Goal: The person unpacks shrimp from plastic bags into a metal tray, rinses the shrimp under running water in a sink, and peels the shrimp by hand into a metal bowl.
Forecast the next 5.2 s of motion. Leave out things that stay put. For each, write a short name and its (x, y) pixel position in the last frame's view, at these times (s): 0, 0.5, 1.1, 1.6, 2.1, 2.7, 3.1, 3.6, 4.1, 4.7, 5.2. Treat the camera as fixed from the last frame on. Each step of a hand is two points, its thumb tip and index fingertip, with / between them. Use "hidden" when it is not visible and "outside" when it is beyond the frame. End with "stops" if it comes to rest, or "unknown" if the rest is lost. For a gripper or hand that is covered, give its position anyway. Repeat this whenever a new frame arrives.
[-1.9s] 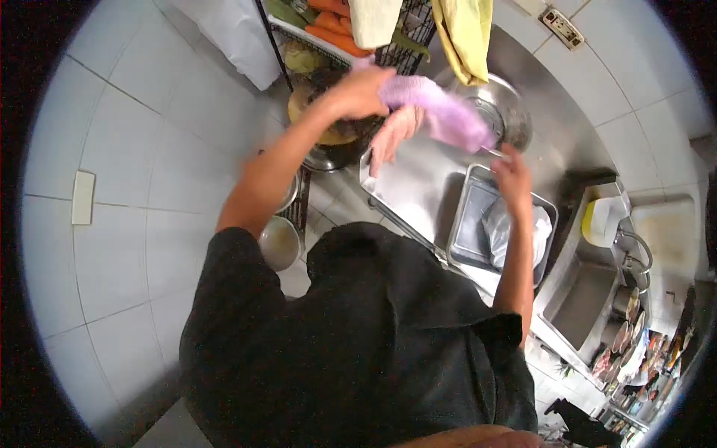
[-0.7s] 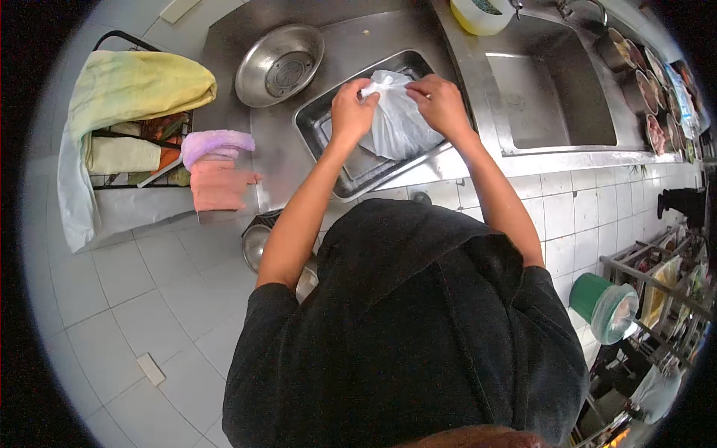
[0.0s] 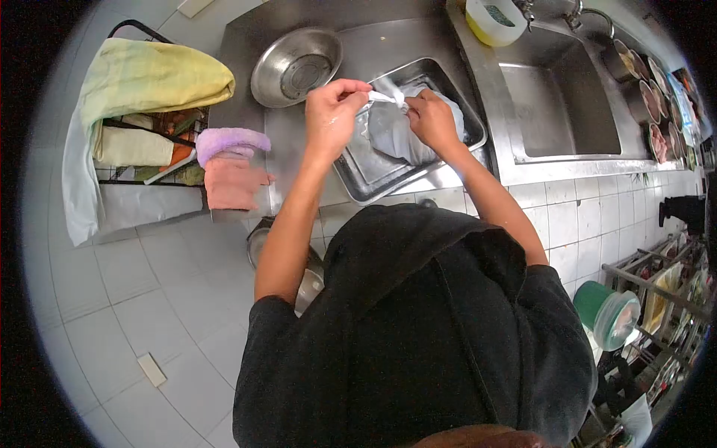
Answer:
white plastic bag: (410, 127) (408, 128) (409, 125) (408, 126) (408, 130) (403, 128) (393, 105) (392, 118) (391, 118) (373, 101) (337, 111)
left hand: (365, 96)/(367, 89) (410, 115)/(404, 104) (386, 128)/(377, 123) (365, 132)/(359, 134) (368, 107)/(364, 113) (364, 113)/(367, 113) (345, 109)/(348, 107) (365, 133)/(349, 120) (346, 103)/(347, 107) (337, 39)/(341, 44) (330, 7)/(336, 16)
right hand: (412, 111)/(406, 101) (428, 104)/(430, 96) (404, 135)/(400, 126) (452, 92)/(454, 89) (442, 103)/(442, 98) (418, 82)/(418, 86) (464, 103)/(461, 104) (424, 100)/(419, 89) (422, 68)/(421, 66) (435, 18)/(438, 14) (339, 54)/(338, 25)

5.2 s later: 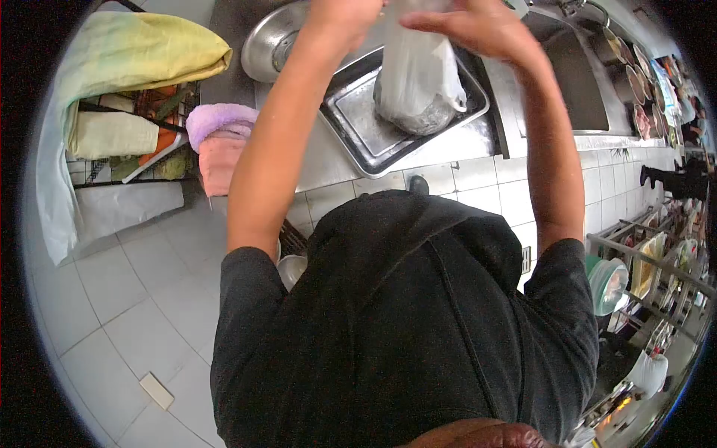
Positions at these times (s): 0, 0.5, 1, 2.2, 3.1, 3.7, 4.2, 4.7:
white plastic bag: (418, 67) (370, 75) (404, 30) (483, 89) (483, 89) (483, 89) (483, 89) (467, 90)
clear plastic bag: (423, 115) (423, 115) (423, 115) (395, 112) (405, 104) (403, 103) (412, 106) (398, 113)
left hand: outside outside (387, 58)/(383, 47) (393, 87)/(389, 84) (371, 108)/(367, 107) (409, 123)/(401, 107) (373, 152)/(371, 147) (362, 134)/(354, 120)
right hand: (411, 11)/outside outside unknown

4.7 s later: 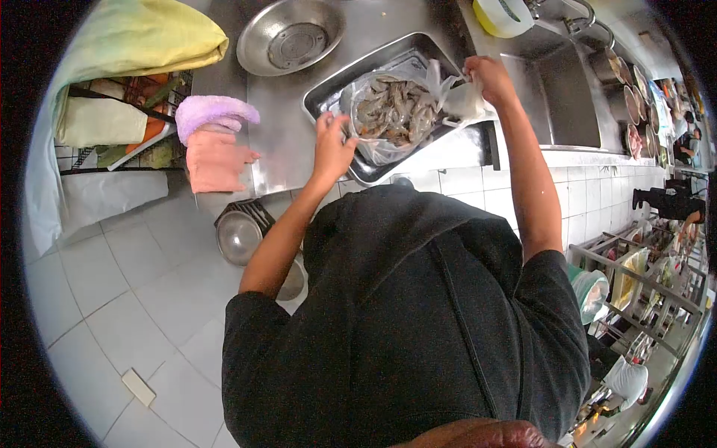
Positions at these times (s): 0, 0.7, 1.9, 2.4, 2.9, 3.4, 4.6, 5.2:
white plastic bag: (466, 102) (492, 103) (472, 101) (476, 81) (455, 91) (506, 69) (503, 87) (612, 188)
clear plastic bag: (392, 118) (415, 100) (405, 100) (431, 86) (449, 84) (455, 50) (479, 74) (595, 202)
pile of raw shrimp: (394, 111) (413, 97) (407, 110) (398, 110) stops
left hand: (354, 137)/(347, 123) (362, 104)/(359, 103) (381, 116)/(377, 109) (380, 71)/(377, 70) (429, 59)/(424, 47) (406, 62)/(396, 56) (448, 51)/(450, 47) (597, 174)/(590, 171)
right hand: (469, 61)/(467, 65) (505, 68)/(500, 66) (480, 101)/(479, 99) (472, 75)/(470, 68) (430, 61)/(431, 56) (465, 20)/(470, 28) (487, 40)/(480, 49) (596, 162)/(592, 156)

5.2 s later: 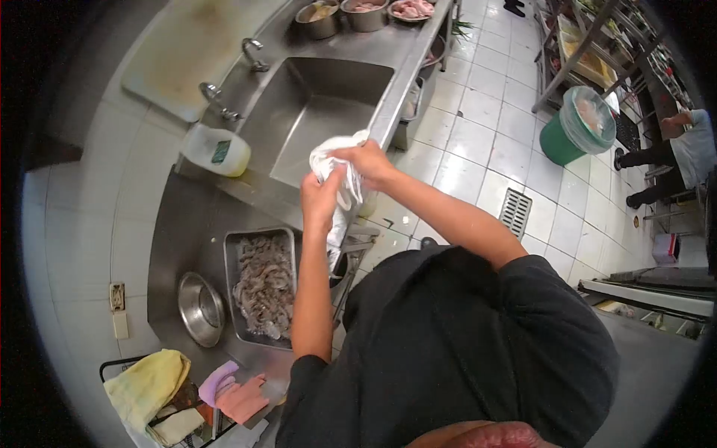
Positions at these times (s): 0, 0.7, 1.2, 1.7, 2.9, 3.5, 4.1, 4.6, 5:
white plastic bag: (339, 170) (516, 147) (623, 83) hidden hidden hidden hidden hidden hidden
clear plastic bag: (337, 218) (513, 116) (616, 72) hidden hidden hidden hidden hidden hidden
rectangular metal tray: (264, 288) (264, 288) (264, 288) (264, 288) (264, 288) (264, 288) (268, 285) (266, 239) (319, 104)
pile of raw shrimp: (264, 288) (264, 288) (264, 288) (264, 288) (264, 288) (264, 288) (267, 287) (266, 240) (319, 108)
left hand: (340, 167)/(341, 167) (349, 106)/(343, 107) (354, 169)/(351, 173) (345, 264)/(328, 265) (246, 279)/(246, 283) (243, 310)/(233, 315) (258, 343)/(262, 345) (243, 314)/(248, 313) (272, 166)/(279, 172)
right hand: (334, 154)/(332, 151) (528, 103)/(526, 102) (569, 69)/(567, 72) (489, 118)/(491, 122) (250, 241)/(240, 244) (245, 207)/(244, 209) (249, 231)/(254, 227) (260, 164)/(266, 164) (334, 49)/(341, 54)

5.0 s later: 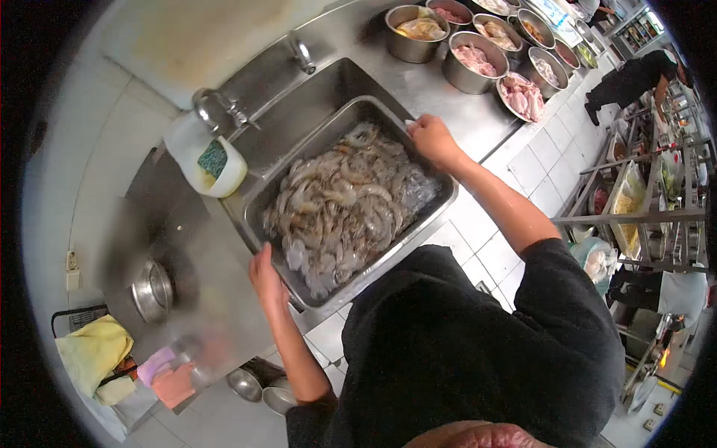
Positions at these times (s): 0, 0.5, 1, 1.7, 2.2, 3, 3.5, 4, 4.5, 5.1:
rectangular metal tray: (347, 202) (343, 168) (350, 185) stops
pile of raw shrimp: (345, 208) (344, 170) (348, 184) stops
small translucent white scrap: hidden hidden hidden (416, 147) (543, 246) (689, 292) (617, 242) (610, 242) (615, 253) (614, 253)
left hand: (262, 245)/(268, 246) (270, 161)/(264, 176) (292, 177)/(290, 186) (296, 71)/(301, 72) (344, 139)/(344, 139) (412, 208)/(400, 216) (617, 238)/(613, 231) (609, 235)/(608, 230) (616, 255)/(618, 248) (616, 251)/(616, 249)
right hand: (409, 125)/(413, 130) (409, 155)/(411, 158) (404, 188)/(406, 187) (417, 149)/(416, 148) (545, 250)/(544, 244) (688, 296)/(689, 295) (618, 247)/(619, 242) (614, 249)/(617, 241) (615, 252)/(614, 248) (619, 255)/(614, 250)

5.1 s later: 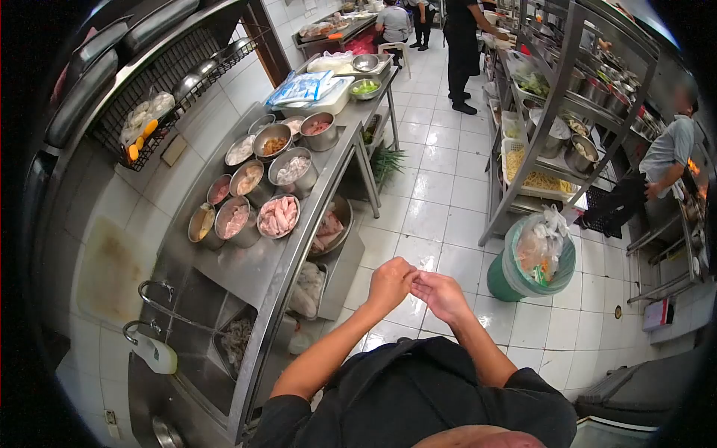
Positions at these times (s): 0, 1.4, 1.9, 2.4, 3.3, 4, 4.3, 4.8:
left hand: (416, 274)/(414, 272) (383, 261)/(382, 261) (291, 297)/(292, 294) (217, 368)/(219, 367) (213, 398)/(211, 398) (213, 397)/(209, 397) (213, 396)/(210, 397) (218, 397)/(216, 398)
right hand: (425, 274)/(414, 274) (566, 226)/(573, 221) (459, 293)/(456, 293) (264, 309)/(263, 307) (217, 336)/(223, 338) (253, 339)/(248, 337) (241, 336)/(241, 335) (230, 331)/(232, 333)

